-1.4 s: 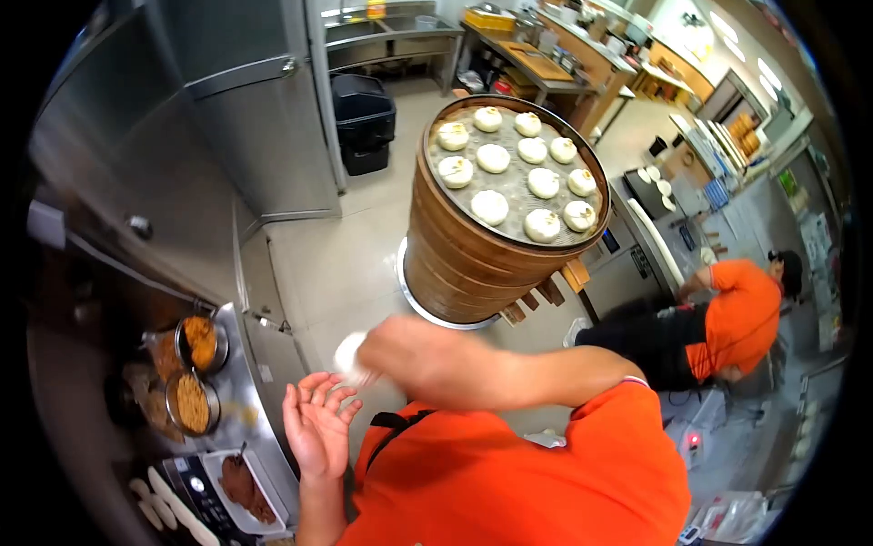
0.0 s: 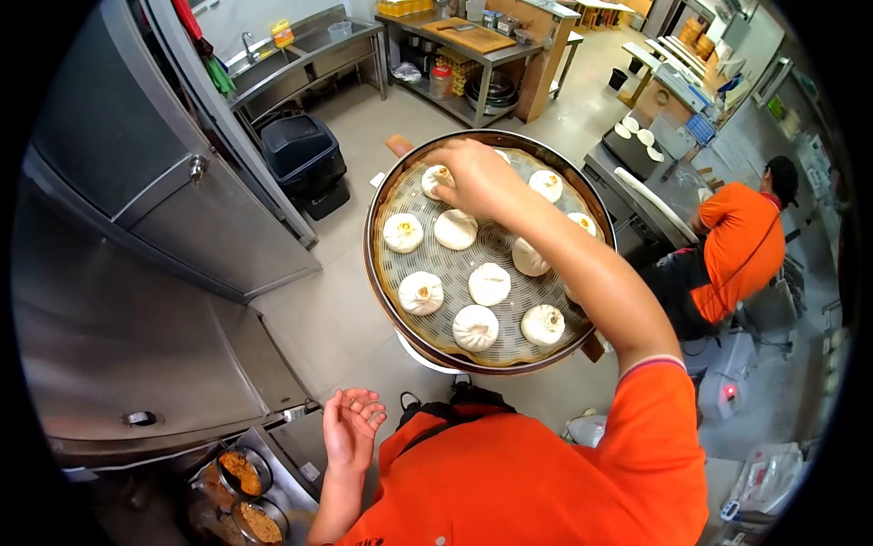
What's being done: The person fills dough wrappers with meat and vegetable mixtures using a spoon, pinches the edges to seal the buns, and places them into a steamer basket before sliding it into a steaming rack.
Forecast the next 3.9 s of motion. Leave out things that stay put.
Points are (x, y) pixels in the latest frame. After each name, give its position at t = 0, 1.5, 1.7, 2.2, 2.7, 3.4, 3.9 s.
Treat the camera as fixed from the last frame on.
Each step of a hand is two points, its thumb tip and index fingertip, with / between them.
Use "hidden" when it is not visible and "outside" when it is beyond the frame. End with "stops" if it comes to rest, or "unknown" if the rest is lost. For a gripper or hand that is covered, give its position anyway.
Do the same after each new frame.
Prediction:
left hand: (337, 388)/(363, 391) (346, 376)/(370, 382) (348, 376)/(372, 381) (355, 369)/(378, 376) (358, 367)/(382, 375) (357, 374)/(382, 381) (358, 379)/(382, 385)
right hand: (436, 191)/(428, 166) (546, 201)/(533, 174) (549, 194)/(537, 167) (577, 235)/(572, 212) (582, 298)/(576, 266) (548, 336)/(538, 311) (507, 217)/(499, 190)

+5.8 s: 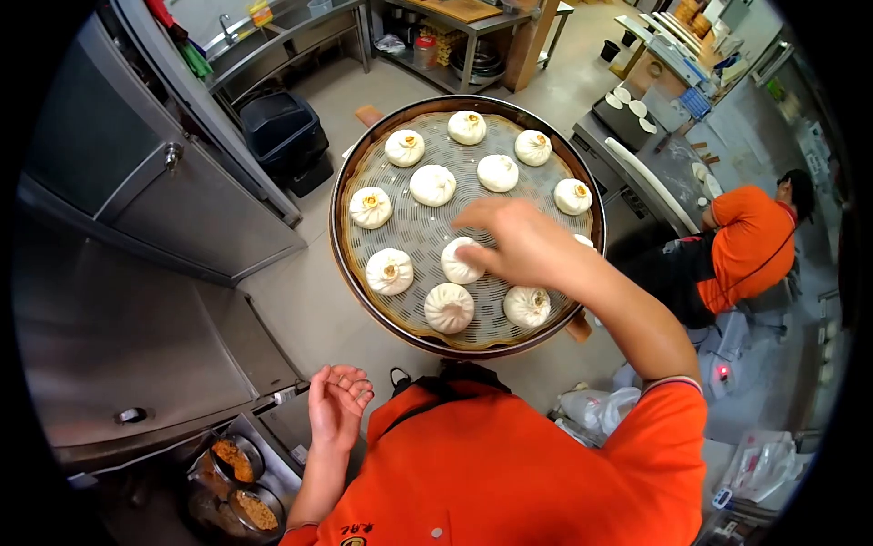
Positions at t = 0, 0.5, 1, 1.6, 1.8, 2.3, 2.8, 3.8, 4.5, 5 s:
bamboo steamer basket of pleated buns: hidden hidden hidden hidden hidden (158, 366) (158, 366) (161, 356) (196, 330) (175, 315)
stainless steel cabinet door: (136, 341) (136, 341) (136, 341) (100, 376) (113, 347) (96, 320) (134, 228) (94, 210) stops
left hand: (326, 364)/(351, 368) (320, 368)/(345, 372) (261, 399)/(277, 399) (138, 388)/(134, 394) (132, 376)/(136, 378) (229, 318)/(218, 304) (214, 363)/(217, 358) (200, 366)/(205, 365) (215, 376)/(221, 382) (193, 369)/(196, 371)
right hand: (459, 257)/(455, 232) (455, 208)/(459, 192) (625, 166)/(623, 152) (594, 181)/(582, 177) (610, 189)/(603, 186) (198, 186)/(204, 156) (127, 199)/(141, 182) (186, 326)/(184, 321) (236, 315)/(236, 309) (235, 320)/(239, 312)

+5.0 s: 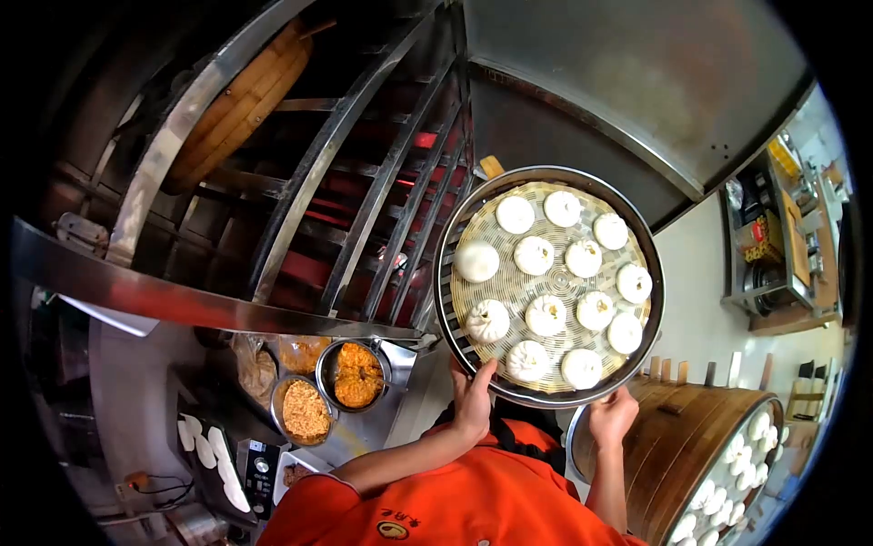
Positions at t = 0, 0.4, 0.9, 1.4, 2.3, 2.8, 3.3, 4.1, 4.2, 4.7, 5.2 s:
bamboo steamer basket of pleated buns: (548, 287) (513, 231) (384, 150) (310, 136) stops
bamboo steamer basket of leaf-shaped and round buns: (239, 109) (239, 109) (239, 109) (239, 109) (250, 82) (376, 75) (389, 59) (381, 58) (383, 55) (342, 45) (305, 26)
left hand: (488, 359)/(469, 342) (452, 345)/(429, 327) (421, 308)/(400, 281) (441, 306)/(437, 291) (468, 173)/(426, 142) (350, 100)/(297, 56) (370, 97)/(321, 76) (491, 74)/(458, 62) (490, 69)/(458, 53) (405, 108)/(350, 50) (357, 97)/(306, 76)
right hand: (596, 386)/(606, 384) (604, 346)/(617, 344) (501, 160)/(504, 152) (412, 57)/(414, 46) (357, 46)/(369, 34) (555, 69)/(558, 57) (576, 77)/(579, 64) (574, 76)/(577, 64) (575, 76)/(576, 64) (505, 48)/(502, 36) (454, 12)/outside

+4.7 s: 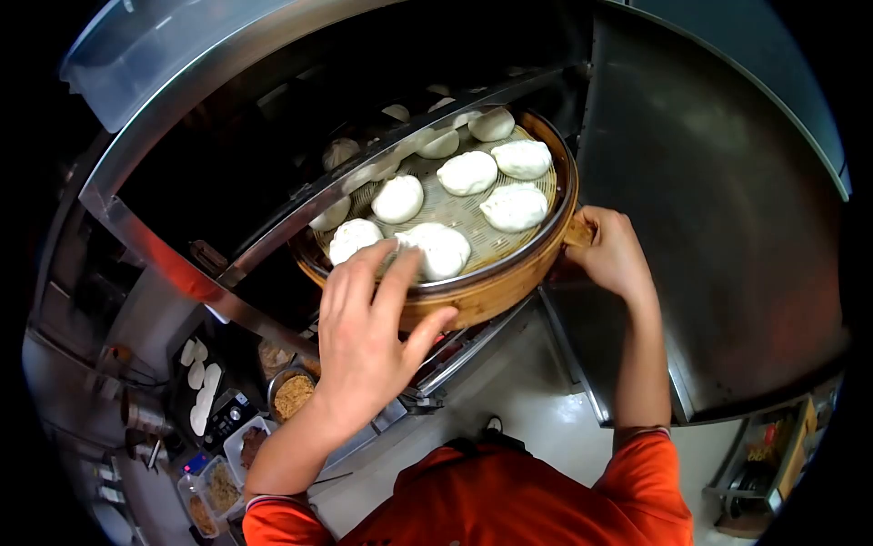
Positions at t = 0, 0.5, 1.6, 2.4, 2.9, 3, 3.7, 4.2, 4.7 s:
bamboo steamer basket of leaf-shaped and round buns: (436, 207) (409, 193) (382, 186) (402, 187) (373, 133) (373, 125) (400, 155) stops
left hand: (442, 310)/(420, 258) (428, 261)/(396, 235) (327, 263)/(294, 248) (413, 255)/(393, 232) (480, 369)/(473, 351) (475, 381)/(469, 363) (512, 409)/(534, 389) (565, 524)/(577, 503) (568, 522)/(567, 511)
right hand: (574, 246)/(579, 231) (550, 190)/(552, 157) (457, 244)/(484, 186) (471, 240)/(494, 235) (447, 142)/(454, 131) (452, 129)/(454, 111) (478, 423)/(493, 403) outside outside

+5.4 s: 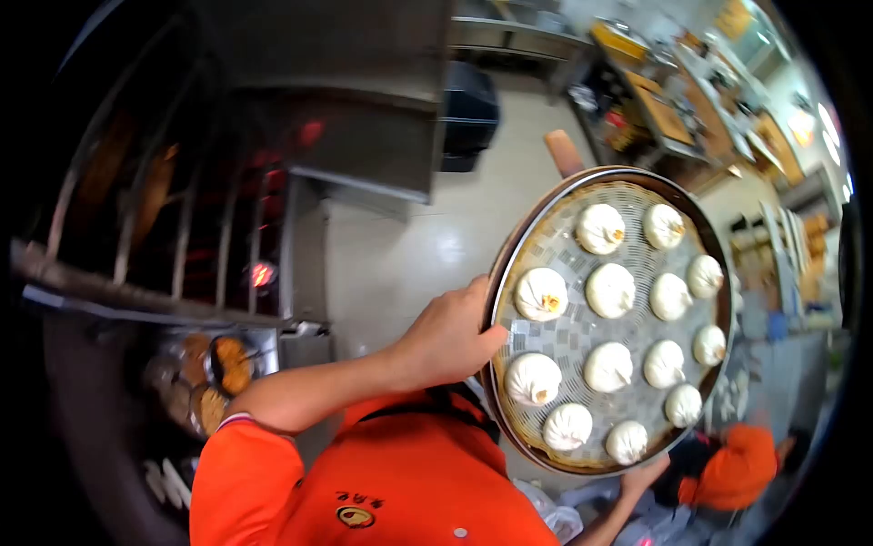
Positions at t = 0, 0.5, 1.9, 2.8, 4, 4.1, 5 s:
bamboo steamer basket of round buns: (610, 322) (613, 361) (592, 352) (287, 310) (182, 297) stops
stainless steel cabinet door: (341, 89) (341, 89) (341, 89) (341, 89) (341, 89) (341, 89) outside
left hand: (499, 324)/(490, 301) (455, 434)/(437, 409) (498, 449)/(467, 443) (413, 413)/(392, 398) (330, 283)/(280, 263) (350, 287)/(296, 266) (410, 368)/(357, 366)
right hand: (631, 438)/(649, 430) (653, 402)/(660, 388) (647, 296)/(647, 294) (417, 211)/(410, 203) (513, 234)/(505, 227) (554, 220)/(553, 211) (644, 180)/(646, 163)

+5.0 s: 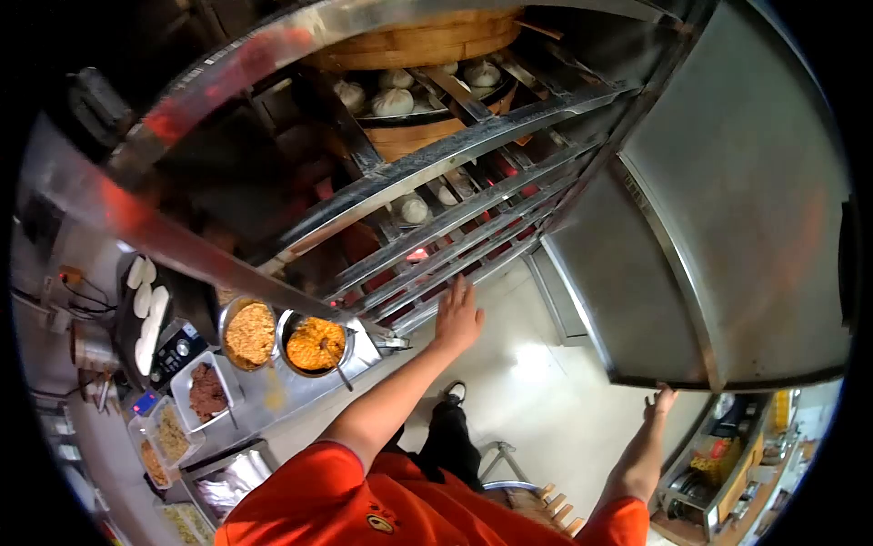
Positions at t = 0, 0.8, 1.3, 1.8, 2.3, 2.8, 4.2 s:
stainless steel cabinet door: (703, 225) (689, 270) (459, 172) (459, 197) stops
left hand: (477, 307)/(464, 281) (504, 418)/(509, 389) (343, 447)/(353, 437) (414, 438)/(417, 436) outside outside outside
right hand: (662, 380)/(673, 377) (542, 428)/(571, 423) (390, 299)/(387, 283) (451, 481)/(458, 469) outside outside outside

